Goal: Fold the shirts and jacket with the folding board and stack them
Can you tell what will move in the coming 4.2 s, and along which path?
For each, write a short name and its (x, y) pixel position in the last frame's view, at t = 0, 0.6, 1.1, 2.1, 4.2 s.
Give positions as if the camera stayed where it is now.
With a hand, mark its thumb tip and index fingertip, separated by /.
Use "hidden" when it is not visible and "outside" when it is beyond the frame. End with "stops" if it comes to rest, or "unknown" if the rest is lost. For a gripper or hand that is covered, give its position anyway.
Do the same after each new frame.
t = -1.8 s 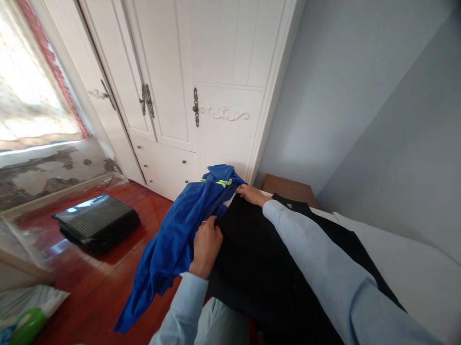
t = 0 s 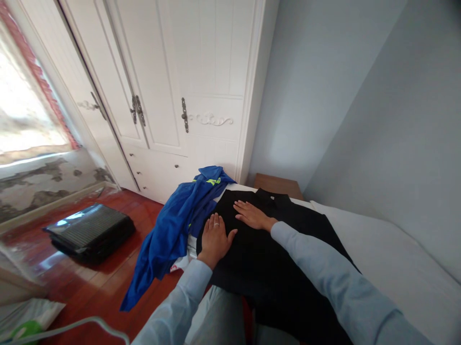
black shirt: (270, 259) (263, 258) (266, 249) (266, 252) (270, 250)
left hand: (235, 229)/(222, 216) (241, 219)/(231, 205) (242, 222)/(230, 208) (241, 223)/(230, 209) (206, 302)/(203, 297)
right hand: (236, 216)/(232, 207) (231, 207)/(226, 199) (232, 202)/(230, 194) (257, 201)/(256, 191) outside/(322, 333)

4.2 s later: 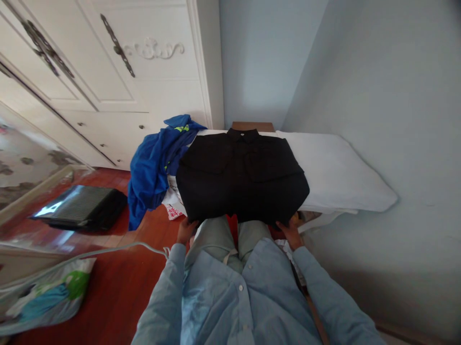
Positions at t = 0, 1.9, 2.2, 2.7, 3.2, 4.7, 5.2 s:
black shirt: (242, 177) (242, 168) (246, 155) (242, 161) (244, 164) (235, 165) (234, 166)
left hand: (198, 220)/(196, 219) (171, 123)/(172, 130) (202, 123)/(201, 125) (192, 124)/(192, 127) (201, 133)/(194, 129) (189, 151)/(188, 150) (186, 151)/(188, 152)
right hand: (277, 222)/(279, 216) (310, 126)/(309, 125) (278, 122)/(283, 126) (286, 131)/(290, 134) (282, 131)/(282, 128) (197, 137)/(193, 139) (195, 132)/(196, 136)

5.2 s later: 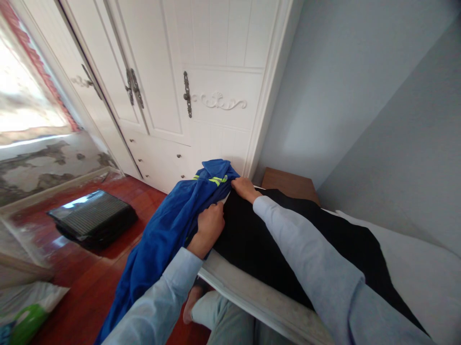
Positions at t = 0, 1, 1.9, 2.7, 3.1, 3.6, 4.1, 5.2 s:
black shirt: (277, 251) (286, 242) (293, 245) (288, 244) stops
left hand: (220, 212)/(221, 212) (252, 236)/(245, 215) (270, 206)/(260, 194) (265, 195)/(257, 190) (259, 185)/(258, 189) (252, 226)/(249, 212) (244, 231)/(243, 219) (389, 342)/(375, 334)
right hand: (234, 184)/(234, 187) (303, 212)/(306, 203) (329, 285)/(324, 255) (328, 231)/(332, 222) (343, 237)/(347, 227) (320, 249)/(321, 228) (363, 310)/(347, 274) outside

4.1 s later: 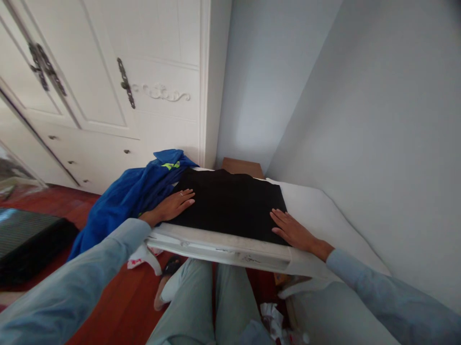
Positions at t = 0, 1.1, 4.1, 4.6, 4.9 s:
black shirt: (229, 204) (226, 202) (244, 210) stops
left hand: (194, 201)/(195, 196) (282, 239)/(277, 239) (146, 207)/(152, 210) (160, 209)/(157, 209) (168, 200)/(162, 200)
right hand: (273, 230)/(269, 215) (308, 244)/(298, 242) unknown

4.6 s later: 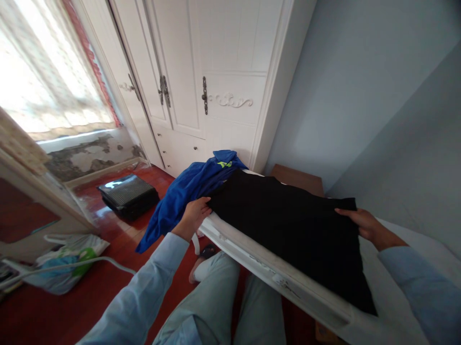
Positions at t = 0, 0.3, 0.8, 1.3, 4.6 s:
black shirt: (290, 228) (289, 225) (291, 226) (319, 233) (422, 305)
left hand: (209, 199)/(208, 198) (217, 193)/(212, 192) (217, 188)/(217, 184) (239, 180)/(241, 175) (348, 210)/(339, 208)

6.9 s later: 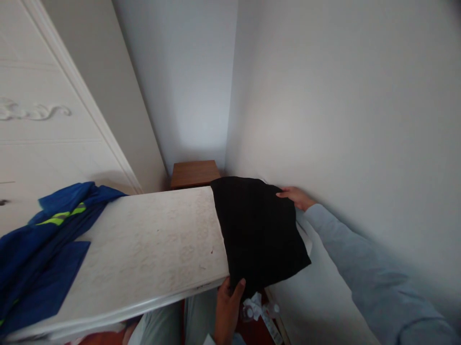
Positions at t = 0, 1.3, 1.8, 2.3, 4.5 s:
black shirt: (259, 233) (258, 240) (257, 240) (243, 235) hidden
blue jacket with neon stripes: (40, 244) (40, 244) (40, 244) (40, 244) (112, 308)
right hand: (277, 197)/(275, 194) (243, 181)/(249, 180) (232, 185)/(234, 185) (214, 202)/(213, 196) unknown

